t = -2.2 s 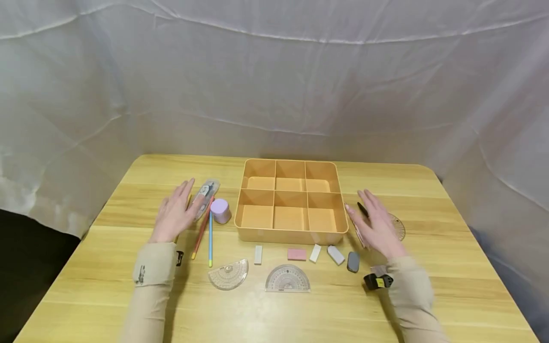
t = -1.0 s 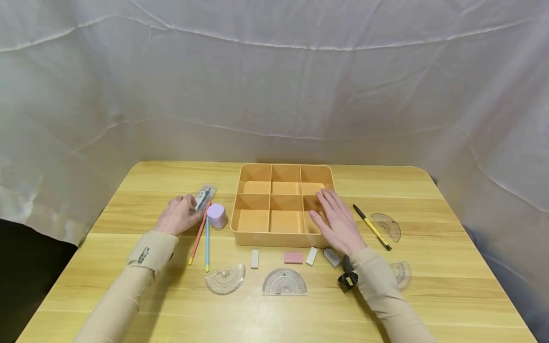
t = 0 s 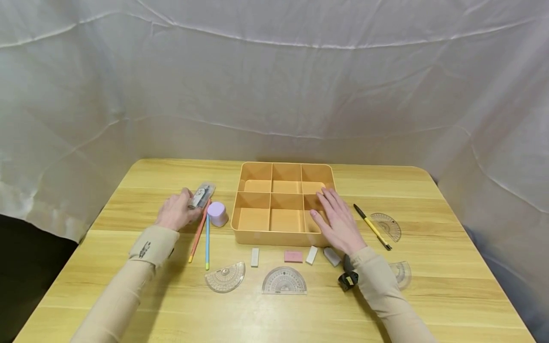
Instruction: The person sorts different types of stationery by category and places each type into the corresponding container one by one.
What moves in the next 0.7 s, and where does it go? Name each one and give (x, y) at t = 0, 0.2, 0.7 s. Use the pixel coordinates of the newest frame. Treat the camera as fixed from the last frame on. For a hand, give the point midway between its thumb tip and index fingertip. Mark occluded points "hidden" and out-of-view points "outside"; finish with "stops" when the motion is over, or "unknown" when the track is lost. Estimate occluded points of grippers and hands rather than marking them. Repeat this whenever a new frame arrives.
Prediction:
left hand: (197, 204) (195, 202) (192, 193)

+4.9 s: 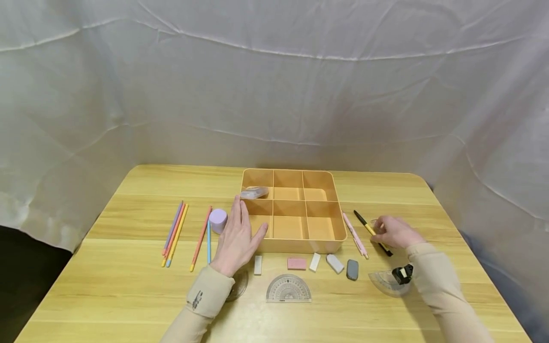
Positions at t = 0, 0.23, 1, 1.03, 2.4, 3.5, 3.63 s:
yellow and black pen: (372, 232) (373, 233) (372, 232) (372, 232) (366, 202) (331, 177) hidden
right hand: (375, 235) (376, 236) (377, 238) (377, 238) (368, 209) (335, 182) unknown

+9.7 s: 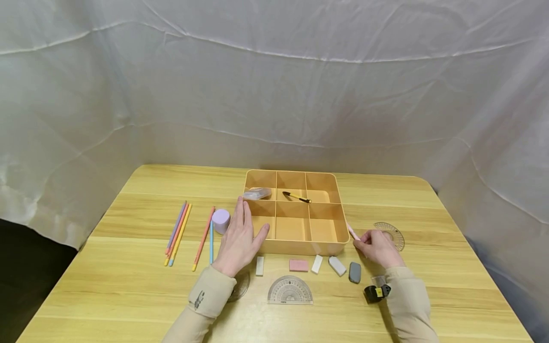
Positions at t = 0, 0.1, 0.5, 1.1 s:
pink pen: (358, 239) (358, 237) (359, 229) (358, 207)
right hand: (359, 245) (359, 244) (360, 239) (360, 214)

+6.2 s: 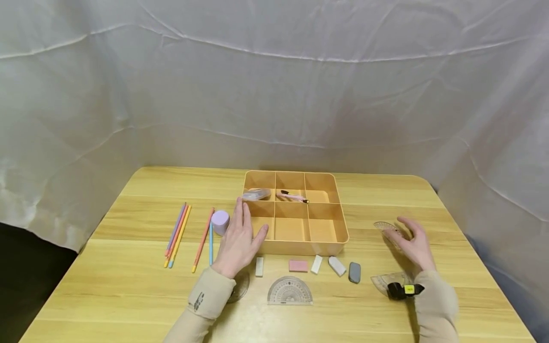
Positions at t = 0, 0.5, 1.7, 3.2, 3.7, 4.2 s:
clear protractor with dark markings: (389, 232) (390, 232) (390, 233) (382, 224) (368, 205) (342, 186)
right hand: (393, 223) (396, 228) (394, 235) (384, 227) (368, 207) (344, 187)

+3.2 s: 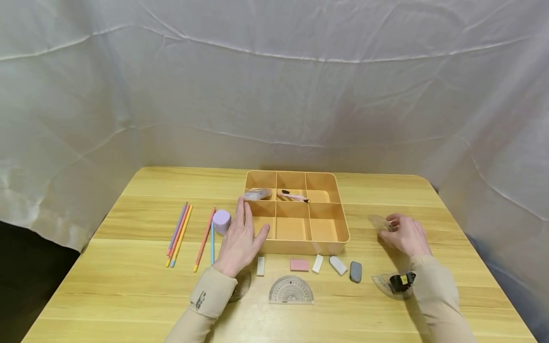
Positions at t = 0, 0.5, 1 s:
clear protractor with dark markings: (383, 224) (369, 205) (343, 185)
right hand: (385, 226) (369, 206) (345, 187)

